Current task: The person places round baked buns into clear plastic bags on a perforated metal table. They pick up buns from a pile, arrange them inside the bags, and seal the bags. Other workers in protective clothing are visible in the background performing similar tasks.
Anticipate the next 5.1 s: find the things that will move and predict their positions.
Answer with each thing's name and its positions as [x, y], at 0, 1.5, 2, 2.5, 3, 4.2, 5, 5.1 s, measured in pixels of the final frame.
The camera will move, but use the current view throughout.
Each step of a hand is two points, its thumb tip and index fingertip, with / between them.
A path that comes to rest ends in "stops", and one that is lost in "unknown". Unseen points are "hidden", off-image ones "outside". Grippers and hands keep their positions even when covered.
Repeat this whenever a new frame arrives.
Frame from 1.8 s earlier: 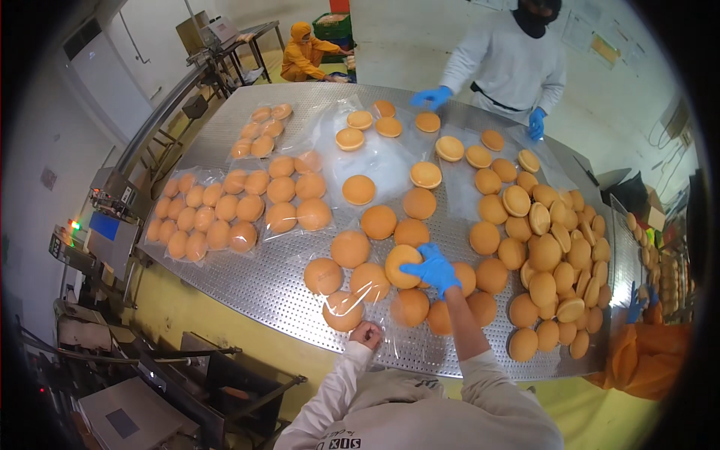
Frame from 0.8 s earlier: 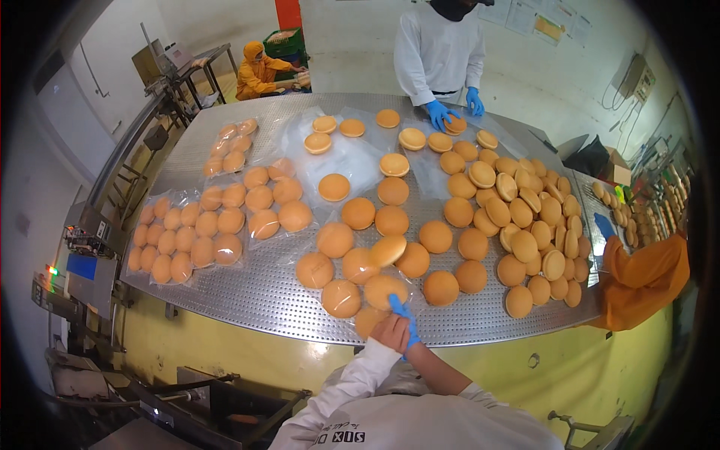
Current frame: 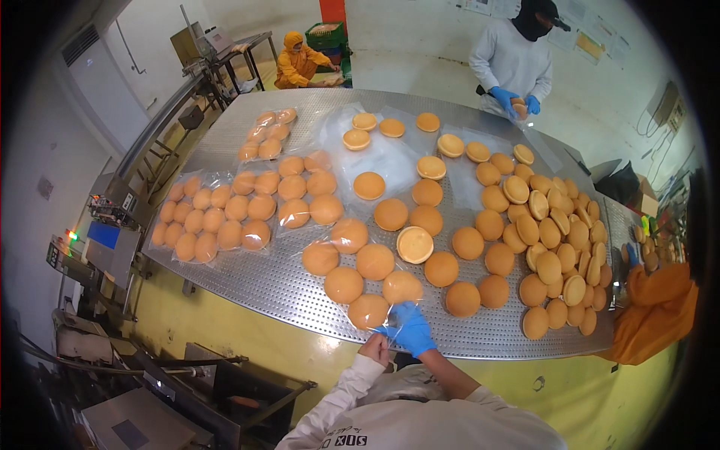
clear plastic bag of buns: [360, 276] [171, 217] stops
clear plastic bag of buns: [250, 210] [250, 210] [250, 210] [250, 210] [258, 227] [191, 229] stops
clear plastic bag of buns: [307, 188] [307, 188] [307, 188] [307, 188] [307, 188] [307, 188] [242, 249] [244, 253]
left hand: [384, 349]/[382, 346] [165, 266]/[169, 268] [167, 254]/[172, 257] [184, 279]/[191, 286] [247, 278]/[254, 281] [189, 304]/[195, 308] [236, 280]/[231, 260] [236, 283]/[233, 265]
right hand: [380, 328]/[393, 311] [186, 175]/[191, 172] [182, 185]/[192, 181] [205, 195]/[217, 192] [265, 186]/[279, 174] [251, 161]/[263, 159] [237, 254]/[248, 254] [248, 211]/[257, 212]

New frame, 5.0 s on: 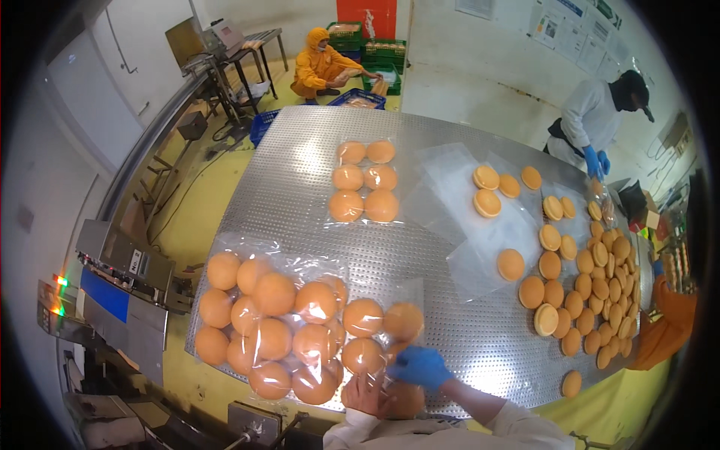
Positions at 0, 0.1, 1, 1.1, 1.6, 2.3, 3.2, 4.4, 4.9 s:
clear plastic bag of buns: [382, 354] [384, 357] [397, 361] stops
clear plastic bag of buns: [364, 180] [364, 180] [388, 234] [389, 234] [403, 241] [383, 356] stops
round golden bun: hidden hidden hidden hidden hidden hidden [598, 322] [585, 307] [603, 311]
left hand: [393, 396]/[381, 376] [393, 400]/[380, 378] [353, 274]/[357, 276] [353, 272]/[357, 276] [364, 298]/[363, 303] [367, 432]/[368, 426] [482, 380]/[471, 355] [464, 422]/[472, 413] [453, 415]/[460, 412]
right hand: [392, 370]/[398, 361] [389, 306]/[394, 303] [424, 187]/[436, 183] [421, 190]/[431, 185] [438, 187]/[438, 186] [484, 277]/[501, 263] [568, 309]/[573, 296] [583, 302]/[587, 302] [592, 314]/[592, 311]

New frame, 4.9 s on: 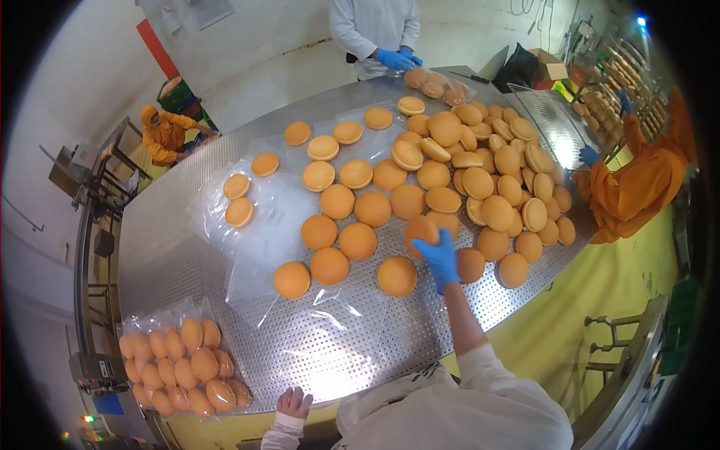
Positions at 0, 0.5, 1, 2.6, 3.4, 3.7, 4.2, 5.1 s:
clear plastic bag: hidden [297, 304] [307, 332] [331, 305] [304, 300] [284, 323] [305, 331] [300, 332]
round golden bun: [421, 234] [440, 248] [441, 298] [387, 350] [332, 329] [260, 293] [268, 313] [268, 313]
round golden bun: [469, 265] [449, 269] [426, 324] [386, 384] [328, 371] [253, 344] [269, 353] [269, 353]
left hand: [306, 402]/[309, 399] [298, 385]/[297, 382] [301, 404]/[308, 398] [366, 332]/[366, 333] [385, 389]/[382, 384] [371, 414]/[369, 408] [333, 361]/[334, 360] [319, 358]/[324, 358]
right hand: [418, 241]/[430, 233] [439, 254]/[453, 243] [464, 296]/[435, 287] [401, 354]/[387, 346] [333, 330]/[326, 325] [261, 304]/[265, 296] [392, 345]/[386, 343] [348, 259]/[349, 241]

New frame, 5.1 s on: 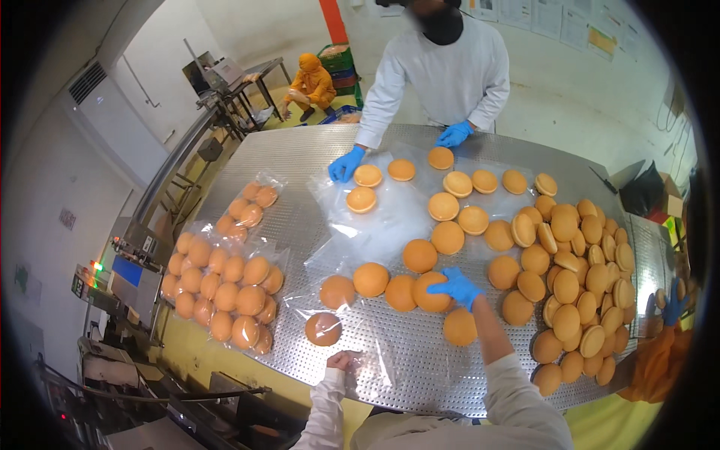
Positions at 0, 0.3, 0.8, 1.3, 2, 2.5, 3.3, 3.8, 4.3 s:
clear plastic bag: [347, 326] [343, 330] [324, 333] [356, 339] [347, 337] [344, 340] [348, 336] [342, 334] [365, 357]
round golden bun: [338, 292] [338, 292] [338, 292] [338, 292] [338, 292] [338, 292] [338, 292] [324, 295] [336, 327]
round golden bun: [323, 328] [323, 328] [323, 328] [323, 328] [323, 328] [323, 328] [323, 328] [298, 322] [318, 360]
round golden bun: [432, 291] [409, 336] [360, 354] [361, 327] [361, 327] [361, 327] [361, 327] [350, 317] [371, 340]
round golden bun: hidden [415, 352] [374, 354] [335, 354] [335, 354] [335, 354] [335, 354] [321, 345] [352, 375]
round golden bun: hidden hidden [410, 265] [410, 265] [417, 256] [465, 249] [417, 398] [378, 342] [406, 354]
round golden bun: hidden hidden hidden hidden hidden hidden [428, 412] [356, 369] [396, 389]
left hand: [348, 356]/[353, 359] [361, 373]/[360, 373] [378, 384]/[372, 382] [370, 404]/[367, 396] [367, 398]/[363, 395] [365, 397]/[359, 395] [378, 397]/[373, 394] [372, 400]/[369, 390] [421, 415]/[427, 400]
right hand: [430, 292]/[437, 277] [415, 336]/[413, 321] [374, 348]/[370, 345] [369, 378]/[378, 368] [423, 256]/[438, 254] [462, 251]/[467, 241] [422, 382]/[417, 370] [373, 354]/[378, 359] [414, 376]/[416, 375]

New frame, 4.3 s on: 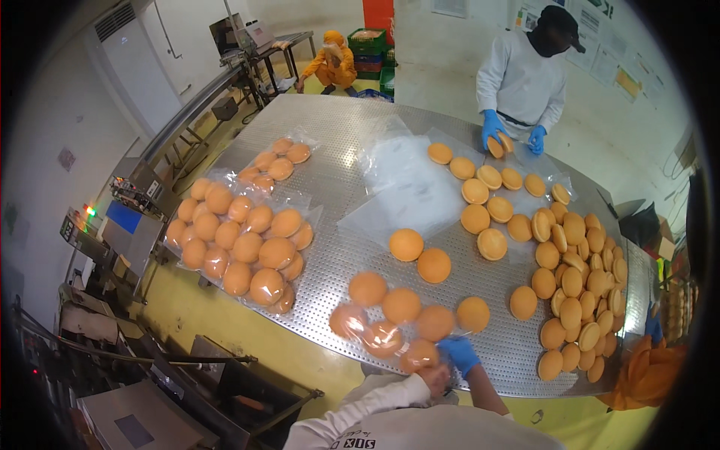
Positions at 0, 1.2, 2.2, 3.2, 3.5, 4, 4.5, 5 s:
clear plastic bag: [394, 323] [330, 292] stops
clear plastic bag: hidden [471, 255] [450, 331] [453, 316] [444, 320] [423, 311] [425, 291] [426, 288]
round golden bun: [367, 289] [357, 263] stops
round golden bun: [348, 321] [324, 256] stops
round golden bun: [401, 306] [348, 298] stops
round golden bun: [382, 339] [313, 289] stops
round golden bun: [434, 323] [336, 334] stops
round golden bun: [420, 358] [303, 324] stops
round golden bun: [472, 314] [472, 314] [472, 280] stops
round golden bun: [406, 244] [406, 244] [466, 240] stops
round golden bun: hidden [518, 292] [518, 292] [531, 306] [502, 277] [496, 315] [454, 343] [452, 336]
round golden bun: hidden hidden hidden [506, 285] [501, 291] [485, 335] [449, 367] [448, 359]
left hand: [439, 388]/[446, 373] [382, 325]/[372, 302] [394, 328]/[388, 326] [445, 358]/[449, 347] [451, 361]/[450, 352] [443, 351]/[441, 348] [439, 317]/[428, 321] [441, 334]/[442, 326]
right hand: [438, 346]/[438, 347] [473, 308]/[477, 310] [446, 266]/[452, 254] [536, 301]/[537, 301] [507, 275]/[510, 269] [510, 310]/[492, 306] [472, 336]/[453, 335] [470, 325]/[453, 323]

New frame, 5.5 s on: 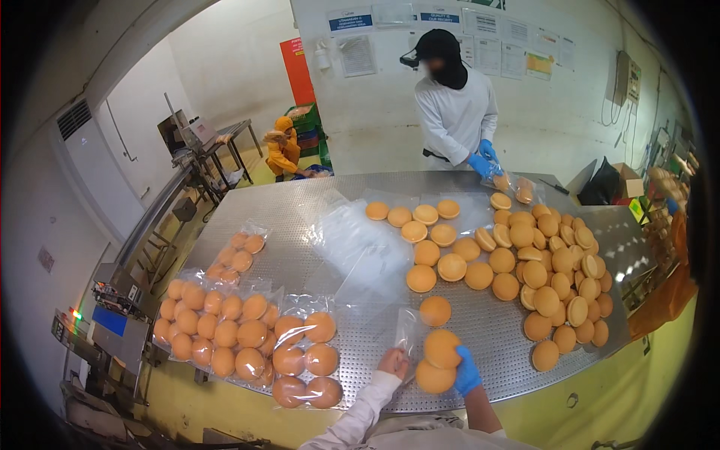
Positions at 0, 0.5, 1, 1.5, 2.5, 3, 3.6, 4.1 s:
clear plastic bag: [380, 332] [391, 340] [392, 355] [406, 340] [428, 345] [422, 343] [406, 347] [413, 343]
round golden bun: [442, 348] [425, 380] [406, 351] [390, 315] stops
round golden bun: [435, 376] [437, 402] [405, 378] [400, 353] stops
round golden bun: hidden hidden hidden [552, 299] [537, 290] [460, 354] [427, 326] [427, 326]
round golden bun: hidden hidden hidden hidden hidden [469, 372] [423, 370] [400, 358]
left hand: [408, 362]/[406, 361] [405, 366]/[404, 368] [442, 399]/[442, 395] [436, 389]/[430, 390] [449, 387]/[444, 389] [460, 374]/[455, 374] [436, 401]/[435, 402] [442, 398]/[429, 391]
right hand: [457, 349]/[442, 344] [441, 369]/[428, 372] [412, 352]/[407, 352] [419, 368]/[418, 367] [534, 297]/[536, 291] [458, 352]/[452, 357] [431, 386]/[442, 369] [479, 367]/[476, 367]

